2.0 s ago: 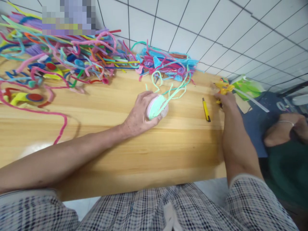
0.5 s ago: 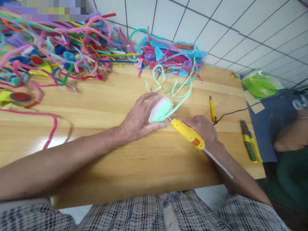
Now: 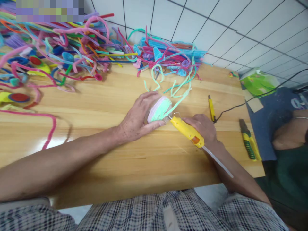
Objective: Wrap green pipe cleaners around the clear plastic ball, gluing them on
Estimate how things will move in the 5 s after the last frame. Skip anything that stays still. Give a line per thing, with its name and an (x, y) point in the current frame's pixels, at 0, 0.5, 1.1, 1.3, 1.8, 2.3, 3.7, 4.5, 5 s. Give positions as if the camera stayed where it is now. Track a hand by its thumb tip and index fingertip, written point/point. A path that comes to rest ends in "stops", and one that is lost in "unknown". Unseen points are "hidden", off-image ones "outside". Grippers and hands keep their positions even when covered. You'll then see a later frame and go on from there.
right hand: (187, 128)/(179, 120) (187, 128)/(179, 121) (185, 127)/(179, 121) (187, 125)/(180, 121) (184, 126)/(182, 122) (185, 128)/(182, 124) stops

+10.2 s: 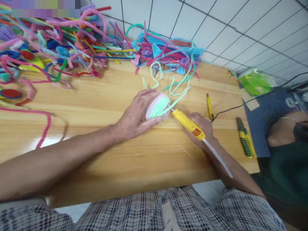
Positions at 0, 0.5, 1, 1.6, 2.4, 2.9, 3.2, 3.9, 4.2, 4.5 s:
yellow hot glue gun: (189, 124) (238, 88) (231, 91) stops
light green pipe cleaner: (178, 99) (180, 99) (179, 101) (179, 86) (175, 87) (177, 85) (177, 85) (184, 91) (185, 91) (189, 90)
left hand: (162, 121)/(163, 95) (160, 119)/(159, 96) (160, 119)/(160, 98) (157, 118)/(160, 99) (160, 122)/(161, 98) (155, 111)/(156, 98) (155, 113)/(155, 98) (161, 113)/(156, 100) (158, 111)/(160, 99) (155, 110)/(160, 100)
right hand: (181, 124)/(180, 124) (220, 94)/(221, 98) (223, 103)/(228, 104) (166, 108)/(167, 106) (164, 105)/(166, 106) (162, 106)/(163, 105) (163, 106)/(163, 107) (162, 107)/(162, 110) (163, 107)/(162, 109) (166, 107)/(161, 108)

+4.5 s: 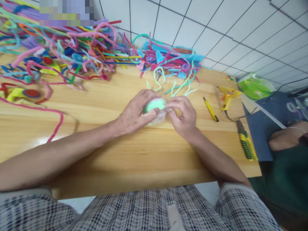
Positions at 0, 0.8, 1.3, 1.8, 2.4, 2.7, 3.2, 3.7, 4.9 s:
light green pipe cleaner: (189, 92) (191, 94) (190, 91) (192, 90) (192, 92) (191, 91) (194, 91) (180, 88) (178, 90)
left hand: (157, 110)/(163, 101) (154, 103)/(160, 98) (159, 108)/(163, 98) (161, 111)/(166, 101) (163, 118)/(167, 102) (163, 118)/(168, 103) (161, 114)/(168, 103) (157, 105)/(156, 97) (161, 121)/(165, 101)
right hand: (168, 108)/(164, 108) (170, 106)/(161, 106) (170, 108)/(159, 107) (169, 108)/(160, 108) (170, 110)/(160, 110) (169, 110)/(163, 110) (171, 110)/(164, 110) (157, 120)/(158, 101) (166, 114)/(160, 105)

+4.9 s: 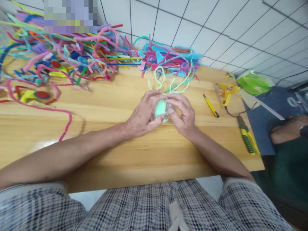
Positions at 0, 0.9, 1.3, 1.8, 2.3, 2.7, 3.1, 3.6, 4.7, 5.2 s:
light green pipe cleaner: (179, 87) (184, 83) (185, 83) (195, 73) (200, 81) (206, 82) (212, 79) (214, 104) (217, 98) (209, 92)
left hand: (164, 117)/(167, 97) (162, 121)/(168, 106) (162, 122)/(167, 113) (164, 123)/(169, 113) (164, 122)/(170, 112) (165, 123)/(167, 110) (165, 122)/(169, 109) (167, 123)/(168, 110) (164, 120)/(168, 111) (164, 118)/(168, 109)
right hand: (168, 110)/(162, 102) (171, 106)/(171, 97) (174, 98)/(171, 101) (171, 98)/(175, 107) (170, 101)/(173, 106) (168, 108)/(171, 106) (168, 115)/(168, 108) (163, 116)/(170, 112) (164, 111)/(171, 111) (165, 109)/(172, 107)

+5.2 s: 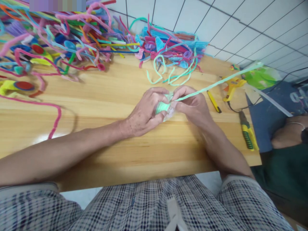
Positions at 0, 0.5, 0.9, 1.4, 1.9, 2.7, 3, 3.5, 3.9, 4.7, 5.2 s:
light green pipe cleaner: (217, 84) (221, 79) (217, 73) (212, 76) (208, 75) (206, 74) (205, 75) (204, 75) (204, 75) (205, 75) (213, 74)
left hand: (164, 113)/(168, 104) (163, 114)/(171, 106) (163, 113)/(170, 106) (163, 114)/(173, 105) (164, 115)/(172, 101) (163, 114)/(170, 103) (163, 117)/(168, 103) (162, 117)/(169, 108) (162, 115)/(170, 108) (168, 109)/(173, 92) (166, 111)/(175, 96)
right hand: (166, 103)/(174, 102) (166, 102)/(174, 100) (170, 98)/(176, 97) (169, 100)/(175, 99) (172, 100)/(176, 99) (174, 101)/(175, 99) (172, 101)/(175, 99) (172, 100)/(176, 99) (174, 100)/(176, 99) (172, 103)/(174, 101) (169, 104)/(173, 102)

